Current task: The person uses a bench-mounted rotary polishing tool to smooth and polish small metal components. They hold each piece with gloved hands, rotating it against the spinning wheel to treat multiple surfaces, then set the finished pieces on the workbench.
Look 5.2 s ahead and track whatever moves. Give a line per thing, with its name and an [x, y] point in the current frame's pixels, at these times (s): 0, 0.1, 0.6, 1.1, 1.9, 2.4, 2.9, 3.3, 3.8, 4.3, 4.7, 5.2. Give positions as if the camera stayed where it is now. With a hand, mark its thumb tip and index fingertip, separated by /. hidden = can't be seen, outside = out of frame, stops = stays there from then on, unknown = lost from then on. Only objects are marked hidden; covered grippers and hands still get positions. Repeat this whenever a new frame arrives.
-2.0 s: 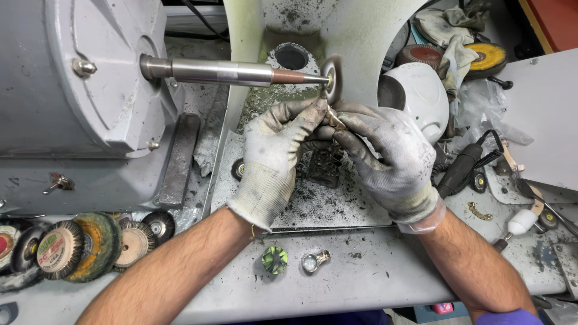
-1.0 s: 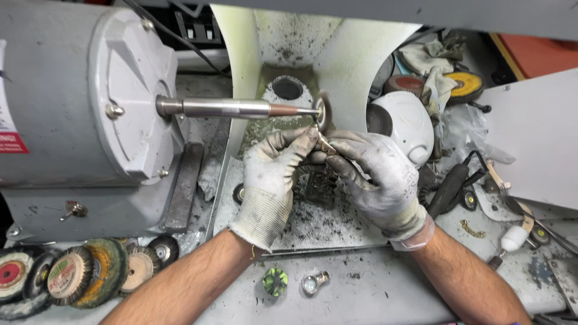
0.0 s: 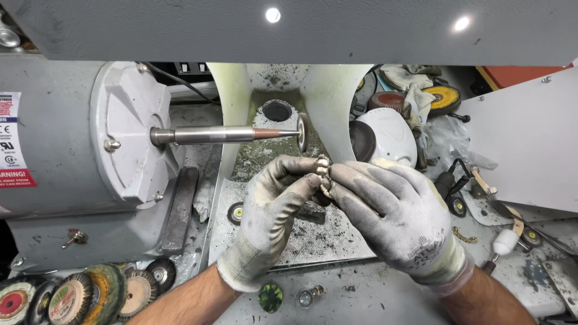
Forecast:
small curved gold metal piece: [323, 173] [324, 175] [319, 176] [312, 178] [303, 159] [304, 159] [303, 158] [304, 157] [306, 160] stops
left hand: [318, 177]/[318, 166] [317, 178]/[319, 168] [311, 181]/[305, 159] [305, 188]/[296, 161] [300, 162]/[295, 153] [302, 162]/[297, 158] stops
right hand: [352, 201]/[331, 187] [353, 202]/[334, 191] [343, 198]/[328, 189] [315, 188]/[313, 171] [307, 157]/[305, 151] [308, 156]/[309, 151] [309, 161]/[310, 153] [310, 158]/[310, 155] [312, 158]/[312, 157] [310, 157]/[310, 157] [308, 158]/[307, 156] [308, 158]/[307, 154]

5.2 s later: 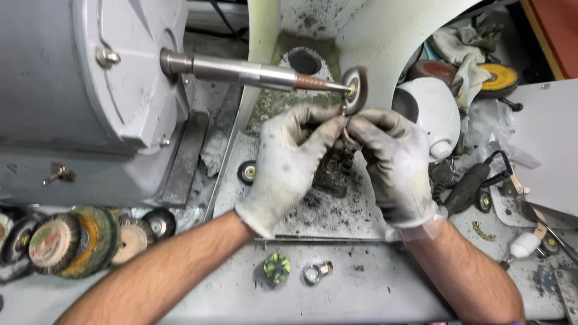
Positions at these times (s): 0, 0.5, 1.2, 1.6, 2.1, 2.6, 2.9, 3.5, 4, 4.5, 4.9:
small curved gold metal piece: [346, 126] [348, 122] [351, 122] [350, 121] [355, 122] [349, 121] [352, 120] [354, 121] [349, 123] [353, 120] [380, 135]
left hand: [342, 123]/[343, 119] [346, 123]/[347, 116] [349, 116]/[346, 111] [345, 117]/[343, 113] [348, 116]/[346, 111] [350, 115]/[345, 114] [353, 112]/[349, 110] [354, 117]/[350, 116] [351, 117]/[345, 114] [347, 120]/[347, 118] [369, 150]/[369, 134]
right hand: [352, 120]/[350, 115] [357, 121]/[357, 114] [355, 117]/[354, 107] [356, 117]/[354, 104] [361, 122]/[361, 105] [350, 116]/[354, 108] [363, 121]/[360, 106] [357, 121]/[359, 108] [346, 116]/[347, 110] [363, 113]/[359, 107] [390, 144]/[387, 132]

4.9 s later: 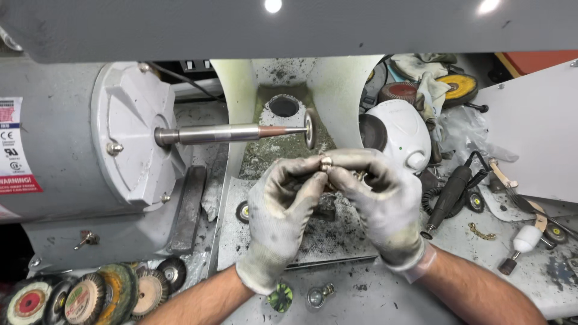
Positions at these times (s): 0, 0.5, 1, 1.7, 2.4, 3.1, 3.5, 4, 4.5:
small curved gold metal piece: [327, 165] [327, 169] [309, 155] [312, 154] [314, 149] stops
left hand: [321, 179]/[320, 166] [321, 183]/[315, 170] [305, 159]/[303, 159] [306, 153]/[304, 152] [301, 150]/[299, 152] [312, 151]/[303, 151] [316, 150]/[306, 151] [303, 157]/[302, 153] [313, 156]/[301, 155]
right hand: [334, 172]/[331, 163] [332, 172]/[332, 167] [315, 155]/[318, 147] [317, 147]/[317, 138] [318, 142]/[317, 140] [318, 143]/[320, 143] [318, 143]/[321, 142] [314, 147]/[315, 145] [316, 150]/[316, 142]

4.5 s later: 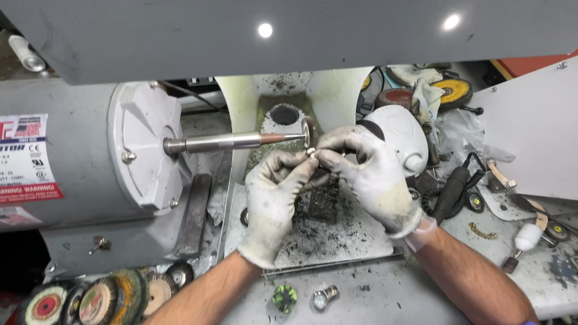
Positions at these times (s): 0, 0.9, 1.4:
small curved gold metal piece: [313, 153] [321, 166] [331, 179]
left hand: [314, 159]/[303, 160] [319, 180]/[313, 168] [329, 192]/[315, 182]
right hand: [316, 154]/[316, 146] [328, 174]/[325, 162] [340, 185]/[334, 178]

